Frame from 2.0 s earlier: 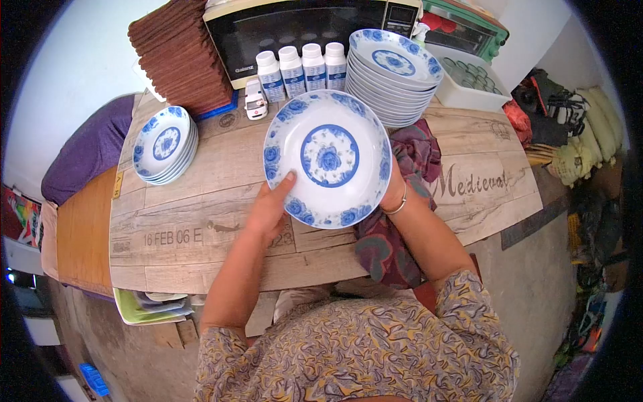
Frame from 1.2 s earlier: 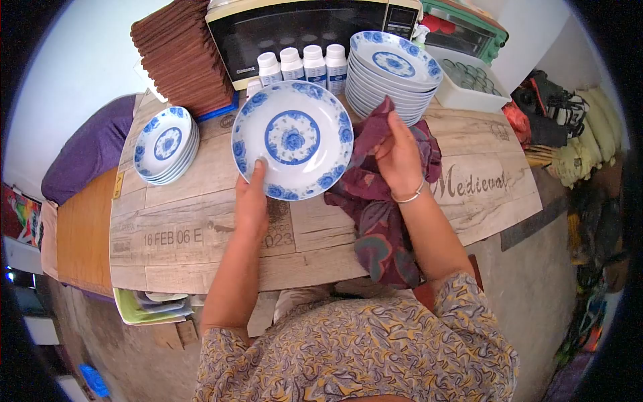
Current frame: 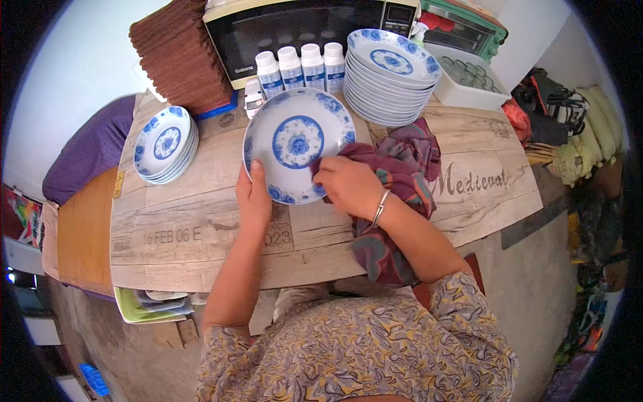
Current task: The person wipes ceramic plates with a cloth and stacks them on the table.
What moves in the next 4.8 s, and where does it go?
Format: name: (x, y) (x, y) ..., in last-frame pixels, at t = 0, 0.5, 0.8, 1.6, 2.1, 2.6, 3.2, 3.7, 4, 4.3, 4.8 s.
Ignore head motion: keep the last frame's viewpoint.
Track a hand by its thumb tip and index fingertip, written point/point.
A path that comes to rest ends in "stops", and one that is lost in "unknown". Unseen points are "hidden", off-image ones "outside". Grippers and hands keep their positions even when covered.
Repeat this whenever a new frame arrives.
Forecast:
white plate with blue flowers: (298, 144) (220, 120) (157, 133) (157, 141) (159, 142) stops
white plate with blue flowers: (393, 60) (393, 60) (393, 60) (393, 60) (393, 60) (393, 60) (393, 60) (397, 61) (391, 59) (388, 52) (344, 78)
maroon patterned cloth: (394, 196) (384, 191) (383, 190) (380, 189) (378, 188) (378, 188) (394, 188) (393, 183) (389, 183) (391, 182) (408, 181)
left hand: (256, 160)/(263, 150) (188, 151)/(202, 143) (130, 159)/(143, 155) (131, 150)/(135, 155) (131, 158)/(134, 167) (136, 161)/(139, 165) (258, 72)/(250, 69) (385, 58)/(366, 63) (369, 58)/(360, 59) (370, 36)/(359, 35) (295, 54)/(294, 56)
right hand: (329, 186)/(325, 181) (333, 172)/(329, 163) (333, 175)/(330, 165) (332, 174)/(330, 164) (331, 175)/(329, 164) (330, 174)/(329, 164) (337, 174)/(333, 167) (339, 176)/(334, 169) (340, 177)/(334, 170) (343, 180)/(336, 171) (360, 158)/(356, 151)

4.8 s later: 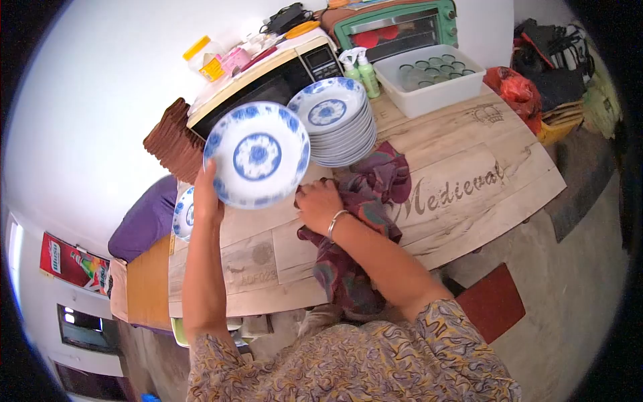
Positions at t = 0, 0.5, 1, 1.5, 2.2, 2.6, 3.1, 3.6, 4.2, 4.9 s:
white plate with blue flowers: (256, 156) (266, 211) (254, 209) (268, 213) (253, 212) (266, 218) (264, 215) (273, 220) (267, 218) (259, 214)
maroon patterned cloth: (362, 213) (323, 227) (293, 226) (316, 239) (319, 246) (308, 249) (312, 247) (295, 255) (311, 259) (305, 257)
left hand: (211, 160)/(222, 154) (232, 222)/(239, 212) (227, 230)/(232, 219) (238, 230)/(243, 217) (227, 229)/(230, 217) (238, 231)/(242, 217) (238, 230)/(241, 218) (250, 233)/(248, 217) (237, 226)/(240, 220) (230, 227)/(238, 217)
right hand: (304, 206)/(304, 200) (290, 171)/(293, 166) (248, 247)/(244, 242) (280, 197)/(273, 184) (285, 202)/(284, 200) (268, 212)/(260, 201) (284, 207)/(283, 198) (261, 207)/(261, 199) (286, 214)/(288, 209) (275, 243)/(271, 240)

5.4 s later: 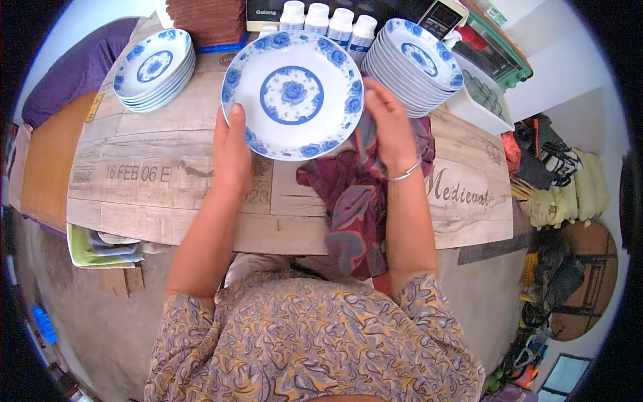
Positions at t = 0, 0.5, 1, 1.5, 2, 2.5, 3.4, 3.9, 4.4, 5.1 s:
white plate with blue flowers: (291, 95) (315, 82) (288, 77) (316, 82) (293, 76) (311, 78) (320, 77) (302, 80) (334, 119) (337, 120)
maroon patterned cloth: (360, 191) (355, 194) (354, 196) (351, 195) (352, 196) (350, 195) (349, 195) (350, 200) (352, 205) (351, 212)
left hand: (235, 104)/(240, 94) (260, 108)/(270, 110) (247, 104)/(258, 106) (257, 104)/(269, 113) (257, 106)/(272, 114) (250, 100)/(264, 107) (259, 105)/(271, 110) (257, 111)/(265, 107) (297, 133)/(300, 124) (287, 127)/(288, 116)
right hand: (366, 94)/(362, 83) (362, 106)/(358, 93) (309, 129)/(313, 103) (359, 116)/(357, 94) (303, 142)/(304, 113) (346, 121)/(343, 97) (342, 124)/(333, 94) (308, 171)/(300, 104) (359, 107)/(339, 89) (412, 95)/(362, 78)

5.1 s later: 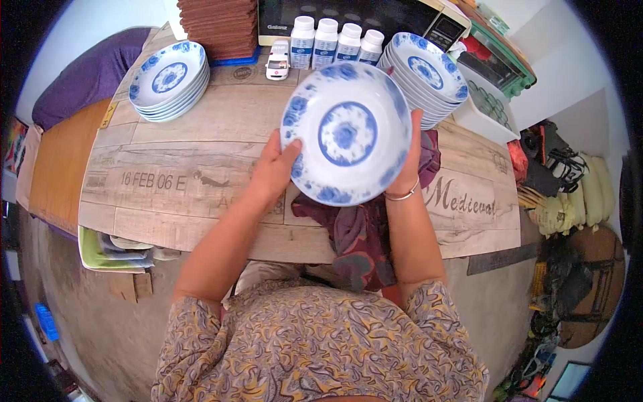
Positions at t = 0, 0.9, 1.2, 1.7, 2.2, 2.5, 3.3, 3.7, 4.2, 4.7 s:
white plate with blue flowers: (347, 134) (313, 107) (318, 104) (331, 118) (315, 110) (304, 101) (308, 106) (314, 104) (337, 125) (316, 109)
maroon patterned cloth: (360, 221) (360, 205) (363, 200) stops
left hand: (299, 140)/(300, 130) (264, 123)/(267, 114) (276, 129)/(273, 119) (303, 139)/(285, 115) (284, 128)/(267, 113) (276, 121)/(258, 107) (274, 121)/(259, 109) (278, 122)/(264, 107) (303, 145)/(291, 115) (278, 128)/(266, 109)
right hand: (417, 109)/(370, 93) (415, 104)/(378, 85) (405, 111)/(394, 84) (393, 116)/(404, 93) (314, 169)/(292, 149) (347, 146)/(336, 135) (346, 155)/(330, 152) (379, 110)/(386, 93) (391, 113)/(397, 97) (366, 114)/(365, 100)

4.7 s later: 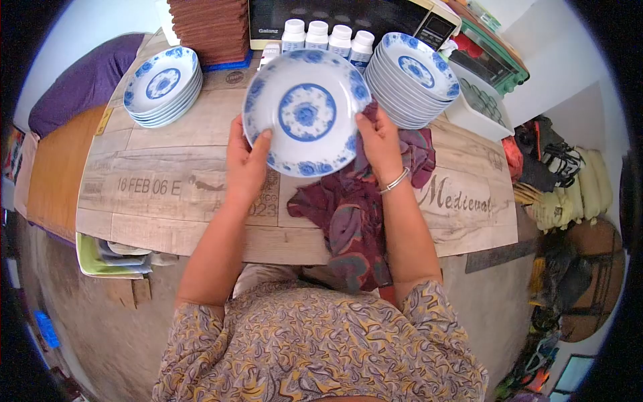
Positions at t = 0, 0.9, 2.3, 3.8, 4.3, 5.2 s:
white plate with blue flowers: (306, 112) (307, 108) (299, 102) (311, 110) (306, 107) (293, 91)
left hand: (270, 132)/(257, 112) (288, 142)/(285, 130) (284, 141)/(277, 125) (275, 131)/(279, 131) (265, 124)/(268, 124) (269, 124)/(276, 125)
right hand: (357, 115)/(356, 101) (390, 106)/(402, 84) (427, 104)/(423, 86) (360, 120)/(359, 113) (354, 125)/(353, 123) (326, 135)/(317, 138)

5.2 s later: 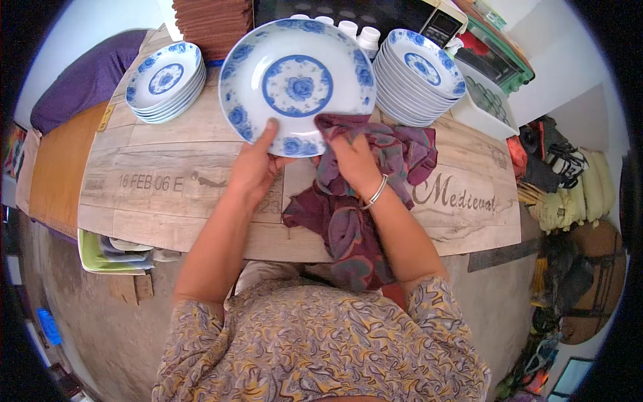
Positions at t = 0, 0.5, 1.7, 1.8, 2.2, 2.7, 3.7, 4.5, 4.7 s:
white plate with blue flowers: (297, 86) (312, 102) (309, 95) (308, 99) (304, 90) (308, 86) (305, 91) (310, 99) (305, 93)
right hand: (331, 131)/(322, 133) (366, 120)/(364, 109) (355, 130)/(349, 117) (355, 130)/(349, 117) (364, 115)/(357, 111) (333, 133)/(327, 125) (333, 136)/(331, 125) (357, 127)/(349, 113) (350, 129)/(341, 117)

